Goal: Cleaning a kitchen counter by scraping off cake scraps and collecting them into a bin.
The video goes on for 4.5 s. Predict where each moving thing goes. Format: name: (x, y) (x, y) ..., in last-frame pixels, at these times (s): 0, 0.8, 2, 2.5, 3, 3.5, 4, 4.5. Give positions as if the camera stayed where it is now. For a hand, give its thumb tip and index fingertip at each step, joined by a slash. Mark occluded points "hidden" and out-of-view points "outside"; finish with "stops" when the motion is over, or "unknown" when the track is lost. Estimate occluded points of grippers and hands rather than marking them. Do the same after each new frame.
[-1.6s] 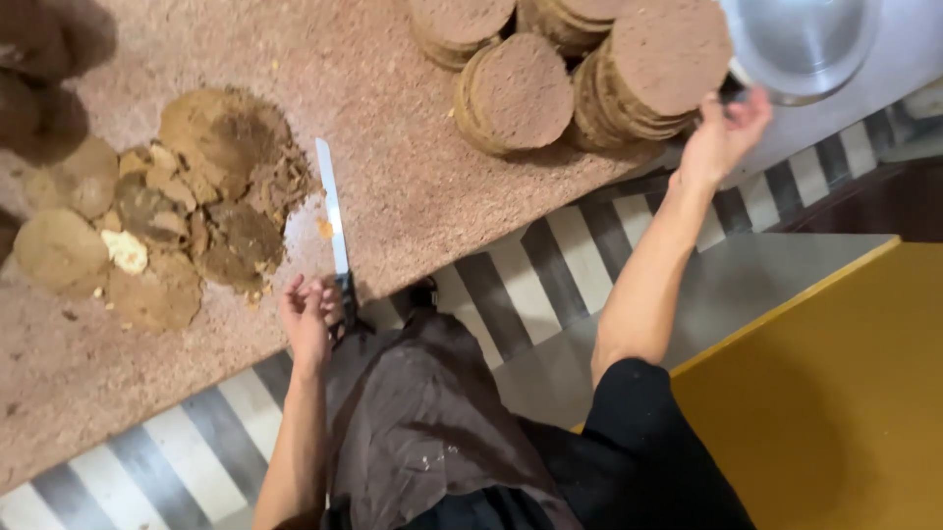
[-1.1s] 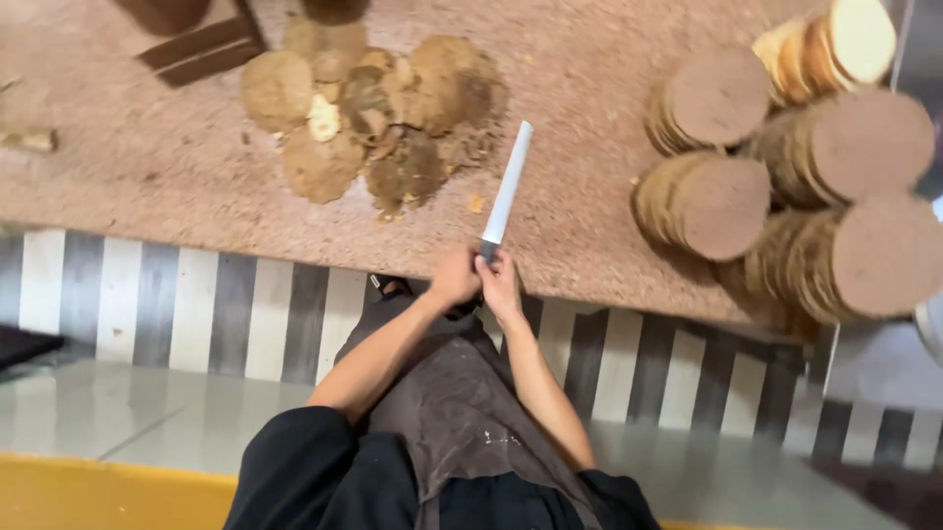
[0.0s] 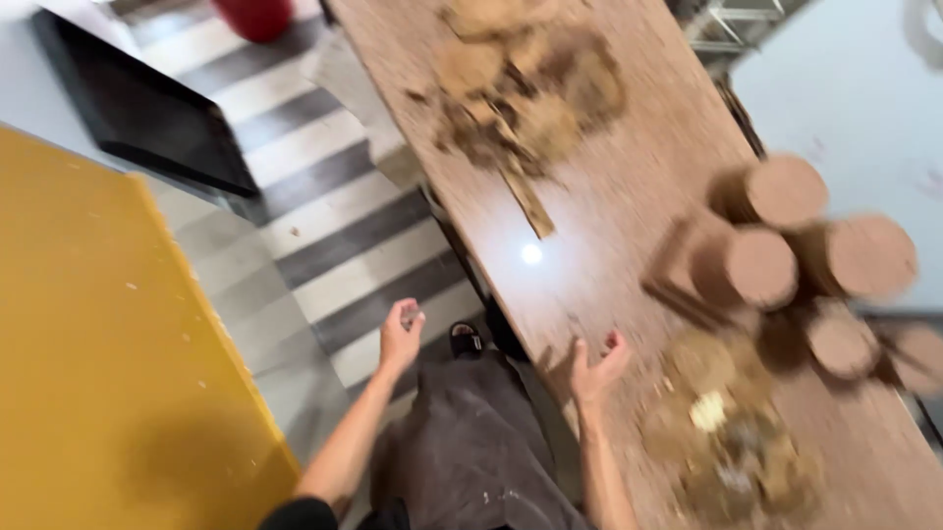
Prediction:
red plastic bin: (255, 16) (255, 16) hidden (270, 138) (307, 97) stops
left hand: (422, 314)/(414, 301) (280, 39)/(277, 44) (195, 39)/(203, 40) (254, 127)/(273, 126) (223, 89)/(241, 100) outside outside unknown
right hand: (580, 342)/(613, 331) outside outside outside outside outside outside outside

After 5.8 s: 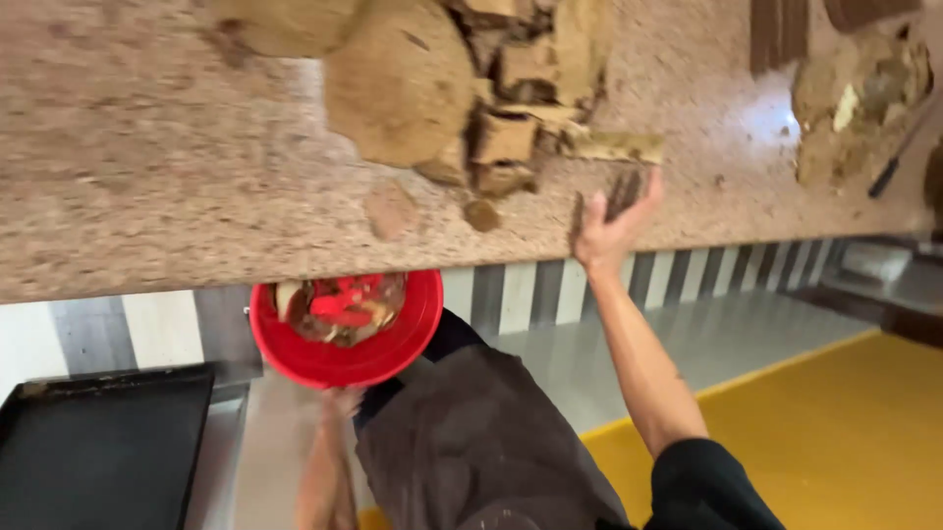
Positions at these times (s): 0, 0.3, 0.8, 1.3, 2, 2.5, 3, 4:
red plastic bin: (348, 324) (372, 301) (322, 289) stops
pile of brown cake scraps: (464, 81) (464, 81) outside (363, 68) (330, 261) outside outside (326, 294)
left hand: (360, 346)/(353, 324) (411, 336)/(409, 324) outside (345, 70)/outside (329, 333)/(324, 301) outside outside (325, 350)/(299, 288)
right hand: (604, 187)/(663, 164) (571, 174)/(632, 150) (481, 20)/outside (363, 75)/(410, 14) (359, 326)/(363, 295) (461, 59)/(518, 36) unknown

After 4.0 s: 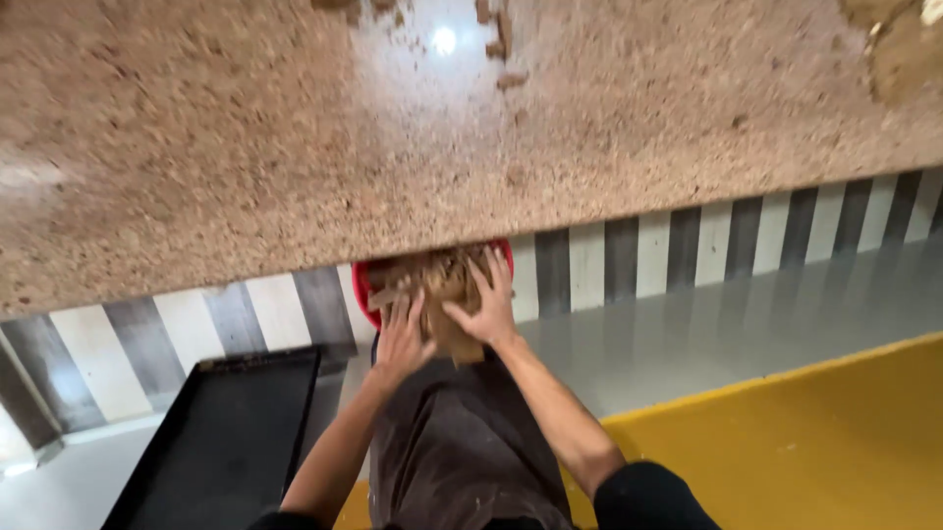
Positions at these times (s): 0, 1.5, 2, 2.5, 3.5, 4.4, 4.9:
red plastic bin: (430, 287) (430, 287) (430, 287) (430, 287) (430, 287) (452, 278) (450, 265)
pile of brown cake scraps: (442, 294) hidden outside (406, 60) (458, 225) (517, 274) (527, 264)

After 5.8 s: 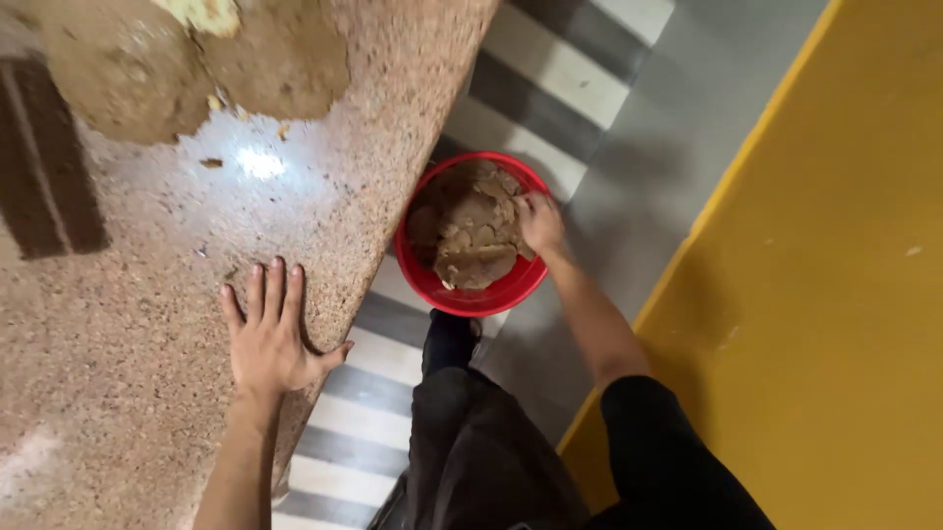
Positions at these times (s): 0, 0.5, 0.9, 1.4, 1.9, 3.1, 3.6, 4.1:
red plastic bin: (476, 234) (487, 87) stops
pile of brown cake scraps: (471, 225) (442, 255) (442, 255) (442, 255) (442, 255) hidden hidden hidden
pile of brown cake scraps with a cream-colored piece: (199, 56) (199, 56) (199, 56) (199, 56) outside (511, 78) (496, 92) (496, 92)
left hand: (351, 346)/(291, 268) (358, 399)/(300, 334) (371, 351)/(288, 301) (264, 58)/(131, 59) outside (544, 105)/(477, 98) (248, 172)/(189, 219) (176, 102)/(126, 145)
right hand: (522, 202)/(526, 198) (550, 246)/(552, 241) (477, 38)/(485, 9) outside outside (539, 54)/(519, 7) outside outside

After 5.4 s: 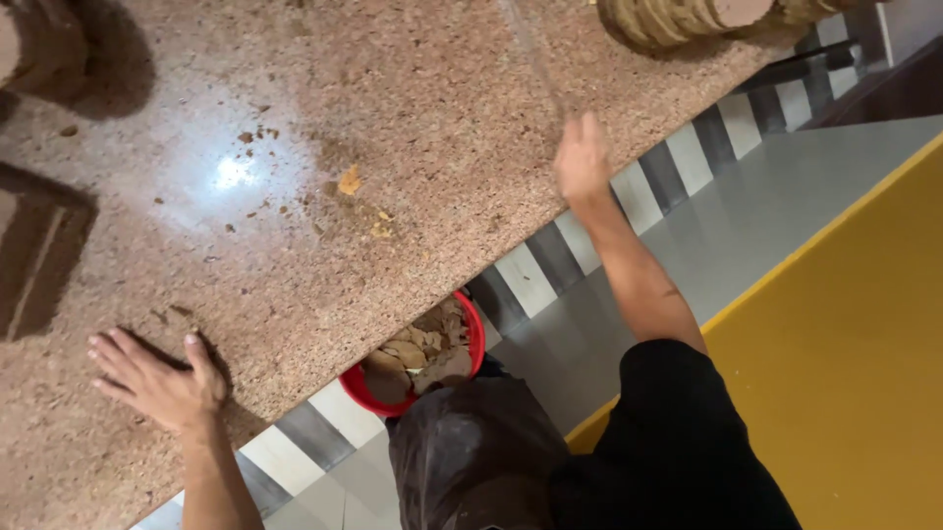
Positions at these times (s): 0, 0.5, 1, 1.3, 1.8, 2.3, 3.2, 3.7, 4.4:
long knife with black handle: (548, 85) (476, 24) (337, 136) (292, 173) (269, 181) (329, 221) (480, 222) (446, 236) (396, 166)
left hand: (188, 330)/(107, 330) (210, 338)/(138, 329) (220, 340)/(150, 329) (222, 339)/(148, 330) (221, 337)/(145, 328) (223, 340)/(153, 328) (210, 321)/(140, 311) (220, 328)/(149, 317) (221, 326)/(148, 316)
right hand: (568, 137)/(571, 118) (497, 45)/(493, 58) (387, 169)/(372, 155) (357, 182)/(353, 176) (337, 166)/(321, 160) (393, 238)/(384, 230) (513, 267)/(509, 239) (474, 288)/(469, 264) (430, 197)/(422, 192)

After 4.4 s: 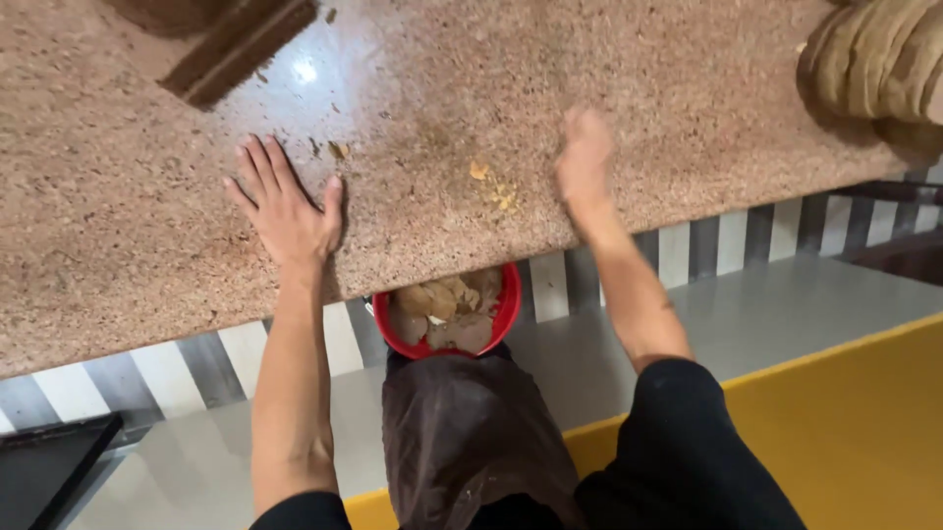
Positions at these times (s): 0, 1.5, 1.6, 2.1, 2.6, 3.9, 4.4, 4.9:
long knife with black handle: (569, 85) (518, 134) (523, 161) (465, 241) (578, 333) (604, 314) (655, 142) (648, 160)
left hand: (338, 176)/(263, 138) (335, 165)/(265, 117) (349, 169)/(278, 114) (454, 219)/(420, 156) (460, 279)/(475, 239) (500, 304)/(511, 253) (189, 222)/(93, 221) (204, 211)/(111, 179)
right hand: (569, 132)/(565, 124) (532, 188)/(523, 169) (531, 199)/(532, 195) (499, 274)/(488, 258) (570, 360)/(578, 344) (587, 334)/(595, 319) (643, 162)/(646, 147) (402, 242)/(415, 170)

